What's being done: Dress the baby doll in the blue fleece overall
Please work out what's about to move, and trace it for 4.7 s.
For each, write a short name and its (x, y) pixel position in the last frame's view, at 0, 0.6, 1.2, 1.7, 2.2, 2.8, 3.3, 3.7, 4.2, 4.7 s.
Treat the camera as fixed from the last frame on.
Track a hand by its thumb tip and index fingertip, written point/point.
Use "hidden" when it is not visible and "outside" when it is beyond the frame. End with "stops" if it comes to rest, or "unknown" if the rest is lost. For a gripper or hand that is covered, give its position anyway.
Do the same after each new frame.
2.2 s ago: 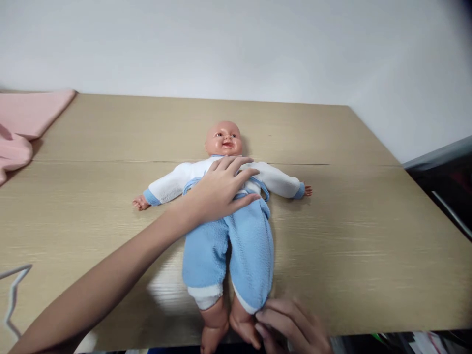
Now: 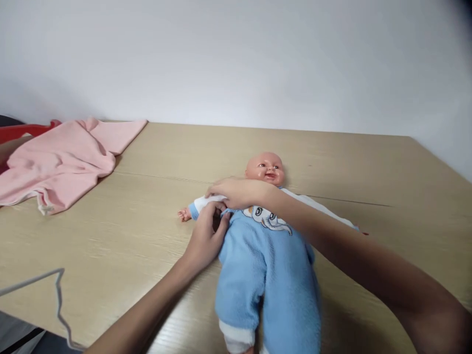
blue fleece overall: (265, 270) (265, 262) (268, 269) (263, 269) (264, 274) (263, 269) (262, 267) (261, 268) (257, 269) (256, 270)
left hand: (227, 212)/(227, 214) (225, 225)/(225, 224) (216, 201)/(211, 205) (226, 192)/(218, 192) unknown
right hand: (222, 202)/(207, 200) (224, 192)/(211, 189) (233, 211)/(228, 214) (233, 189)/(234, 191) (237, 187)/(243, 188) (258, 184)/(255, 185) (256, 197)/(269, 203) (301, 228)/(301, 226) (345, 248)/(343, 227) (329, 218)/(337, 209)

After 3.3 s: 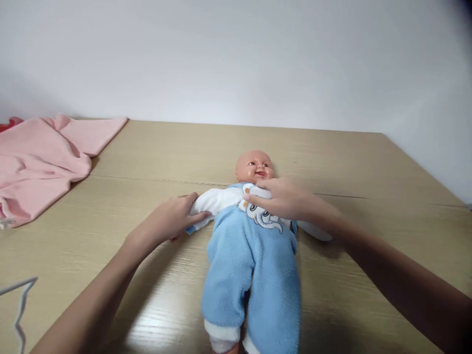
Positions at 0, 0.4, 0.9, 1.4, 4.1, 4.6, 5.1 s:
left hand: (210, 212)/(196, 214) (209, 211)/(197, 205) (295, 220)/(289, 208) (310, 228)/(311, 230) (278, 192)/(285, 190) (275, 189)/(283, 188) (273, 190)/(280, 189)
right hand: (244, 196)/(257, 201) (287, 224)/(288, 222) (328, 240)/(327, 220) (313, 213)/(320, 204) (280, 193)/(277, 195) unknown

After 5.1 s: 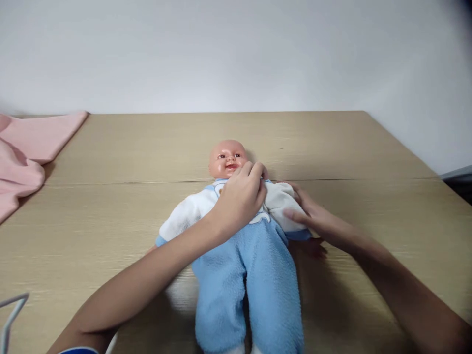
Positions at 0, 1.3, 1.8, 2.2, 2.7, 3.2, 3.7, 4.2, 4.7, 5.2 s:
baby doll in white shirt: (237, 206) (239, 208) (247, 209) (247, 202) (224, 195) (213, 192) (212, 193) (212, 192) (215, 192) (216, 193)
blue fleece overall: (246, 270) (242, 271) (248, 270) (243, 280) (207, 275) (190, 274) (187, 276) (194, 267) (200, 271) (201, 273)
left hand: (257, 182)/(265, 181) (313, 215)/(317, 201) (330, 181)/(319, 148) (233, 145)/(249, 149) (170, 155)/(168, 159) (163, 159)/(163, 163) (173, 162)/(173, 169) (169, 163)/(171, 168) (170, 161)/(169, 166) (174, 163)/(173, 164)

